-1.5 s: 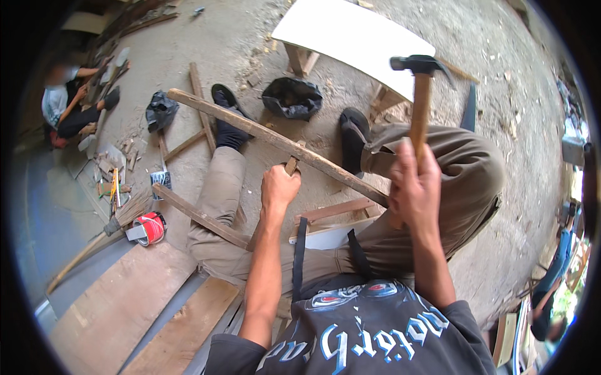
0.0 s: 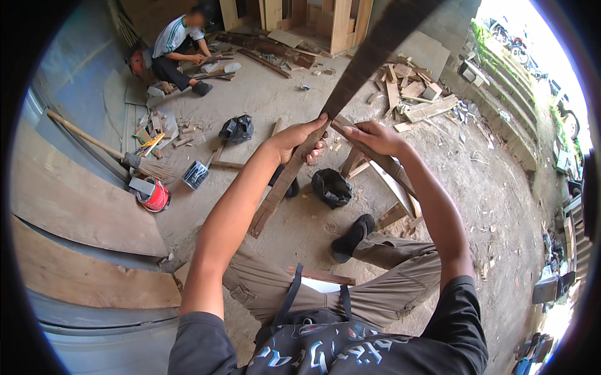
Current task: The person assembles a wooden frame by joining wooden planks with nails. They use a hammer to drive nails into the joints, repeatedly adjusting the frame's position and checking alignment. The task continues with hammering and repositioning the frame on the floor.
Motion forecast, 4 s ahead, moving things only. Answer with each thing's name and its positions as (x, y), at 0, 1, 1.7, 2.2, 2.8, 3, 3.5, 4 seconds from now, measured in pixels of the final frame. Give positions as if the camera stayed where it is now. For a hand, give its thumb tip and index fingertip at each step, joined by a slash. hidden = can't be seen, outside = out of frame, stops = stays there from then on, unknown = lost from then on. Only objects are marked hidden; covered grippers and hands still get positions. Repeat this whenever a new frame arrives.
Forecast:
wooden plank frame: (329, 119) (330, 136) (331, 135) (307, 131) (317, 130) (329, 129) (326, 122) (340, 133)
left hand: (328, 113)/(327, 136) (327, 130)/(325, 155) (327, 131)/(329, 156) (293, 136)/(301, 148) (312, 136)/(316, 140) (331, 134)/(332, 137) (334, 136)/(334, 133) (357, 146)/(359, 153)
right hand: (347, 129)/(356, 146) (340, 155)/(357, 158) (343, 153)/(361, 150) (349, 172)/(355, 176) (362, 157)/(360, 153) (380, 146)/(377, 137) (468, 87)/(421, 83) (499, 137)/(493, 151)

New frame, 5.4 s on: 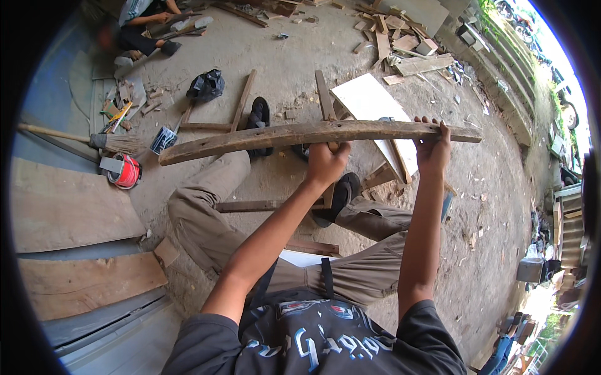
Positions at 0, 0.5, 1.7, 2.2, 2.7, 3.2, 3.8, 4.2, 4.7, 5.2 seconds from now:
wooden plank frame: (331, 132) (326, 140) (311, 106) (306, 97) (285, 103) (340, 130) (361, 159) (365, 161) (380, 176) (384, 183)
left hand: (350, 141)/(346, 139) (343, 151)/(340, 148) (331, 120)/(334, 108) (285, 97)/(288, 110) (258, 88)/(279, 124) (316, 115)/(304, 129) (344, 148)/(324, 151) (343, 152)/(325, 153) (359, 188)/(346, 168) (363, 203)/(355, 183)
right hand: (443, 124)/(433, 120) (425, 123)/(416, 124) (328, 166)/(342, 163) (343, 159)/(359, 159) (343, 163)/(363, 161) (342, 170)/(350, 148) (341, 170)/(344, 154) (341, 171)/(342, 156) (332, 154)/(335, 147) (334, 147)/(336, 143)

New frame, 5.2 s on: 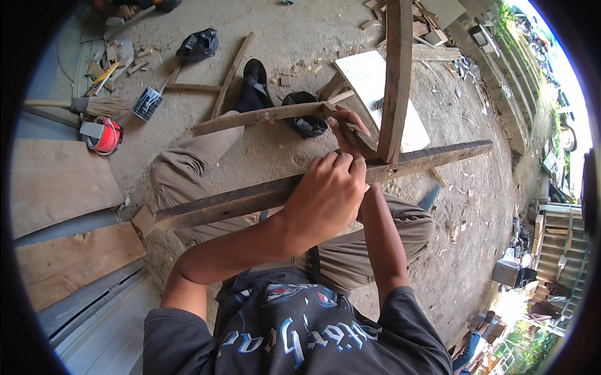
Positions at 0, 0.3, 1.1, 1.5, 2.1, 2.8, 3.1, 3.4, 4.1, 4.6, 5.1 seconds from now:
wooden plank frame: (386, 167) (388, 152) (347, 128) (348, 76) (370, 110) (366, 115) (365, 114) (365, 115) (371, 115) stops
claw hammer with wooden handle: (399, 131) (399, 131) (399, 131) (396, 127) (424, 159) (476, 91) (478, 84) (486, 83) (472, 104) (479, 93) (489, 71)
left hand: (365, 187)/(359, 164) (370, 175)/(360, 157) (330, 149)/(306, 143) (338, 91)/(320, 91) (364, 120)/(351, 114) stops
right hand: (333, 120)/(336, 117) (330, 124)/(332, 120) (352, 126)/(365, 106) (398, 135)/(410, 134) (420, 165)/(421, 173) (479, 99)/(475, 113) (477, 96)/(474, 112) (484, 93)/(478, 108) (466, 117)/(469, 129) (477, 99)/(471, 117) (458, 78)/(472, 89)

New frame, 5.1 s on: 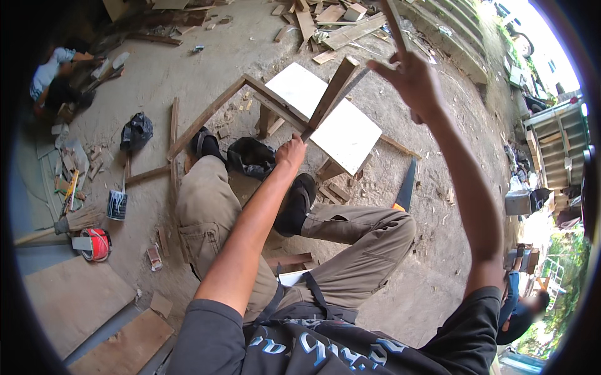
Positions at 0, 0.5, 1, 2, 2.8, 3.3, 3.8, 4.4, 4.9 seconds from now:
wooden plank frame: (309, 130) (309, 130) (312, 130) (325, 123) (315, 115) (314, 118) (319, 120) (317, 120) (312, 117)
claw hammer with wooden handle: (398, 39) (365, 47) (352, 44) (344, 42) (391, 80) (400, 73) (446, 45) (448, 30) (411, 82)
left hand: (307, 145)/(294, 142) (303, 147)/(289, 143) (300, 146)/(286, 142) (312, 127)/(292, 114) (334, 97)/(330, 100) (334, 97)/(329, 99) (337, 97)/(333, 100) (336, 99)/(330, 101) (333, 93)/(329, 98)
right hand: (370, 64)/(393, 65) (336, 68)/(359, 61) (328, 65)/(342, 69) (325, 65)/(339, 65) (390, 98)/(403, 114) (402, 94)/(410, 109) (418, 71)/(416, 76) (420, 63)/(416, 74) (405, 98)/(408, 113)

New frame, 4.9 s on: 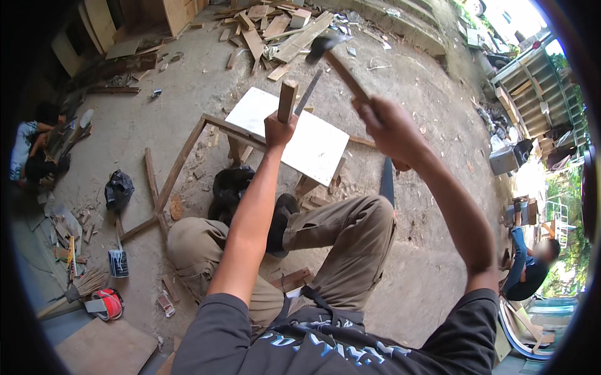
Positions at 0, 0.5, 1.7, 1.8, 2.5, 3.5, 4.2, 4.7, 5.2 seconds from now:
wooden plank frame: (277, 141) (221, 124) (87, 207) (87, 206) (95, 224) (125, 176) (197, 211) (200, 222) (206, 222)
claw hammer with wooden handle: (357, 91) (316, 182) (75, 317) (73, 318) (101, 353) (92, 264) (185, 216) (197, 221) (202, 226)
left hand: (292, 112)/(289, 117) (140, 136)/(145, 150) (83, 259)/(85, 248) (83, 259)/(85, 247) (121, 214)/(127, 226) (156, 177)/(150, 190) (211, 206)/(208, 206) (231, 249)/(220, 246) (192, 240)/(191, 237)
right hand: (355, 107)/(364, 120) (280, 187)/(294, 183) (111, 215)/(126, 185) (109, 217)/(124, 186) (142, 249)/(141, 220) (187, 144)/(188, 124) (215, 197)/(213, 193) (227, 207)/(221, 202) (227, 215)/(224, 206)

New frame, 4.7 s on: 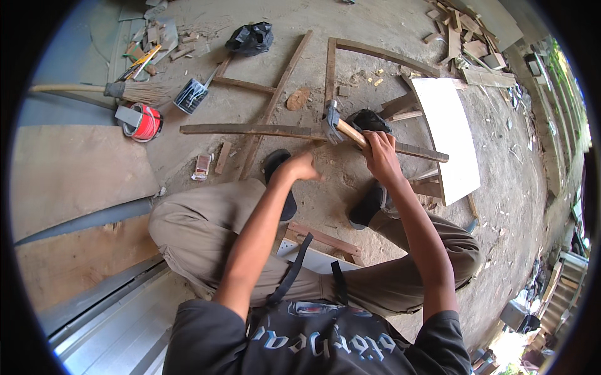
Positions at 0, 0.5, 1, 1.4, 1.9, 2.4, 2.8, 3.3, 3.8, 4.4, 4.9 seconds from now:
wooden plank frame: (327, 133) (324, 138) (319, 135) (325, 138) (325, 134) (308, 106) (236, 70) (282, 112) (272, 129) (278, 143) (279, 144)
claw hammer with wooden handle: (353, 134) (370, 147) (337, 173) (390, 207) (337, 178) (404, 167) (448, 154) (487, 236) stops
left hand: (321, 179)/(310, 166) (296, 140)/(296, 136) (293, 142)/(292, 139) (297, 143)/(297, 143) (297, 139)/(298, 139) (292, 129)/(286, 120) (247, 100)/(238, 102) (291, 131)/(286, 137) (289, 142)/(283, 149) (289, 153)/(283, 155) (297, 158)/(293, 148)
right hand: (365, 145)/(365, 136) (367, 153)/(372, 144) (337, 182)/(346, 184) (360, 198)/(360, 189) (340, 184)/(347, 193) (400, 173)/(395, 176) (443, 156)/(442, 158) (417, 141)/(437, 110) (351, 161)/(369, 139) (353, 189)/(370, 165) (358, 187)/(369, 171)

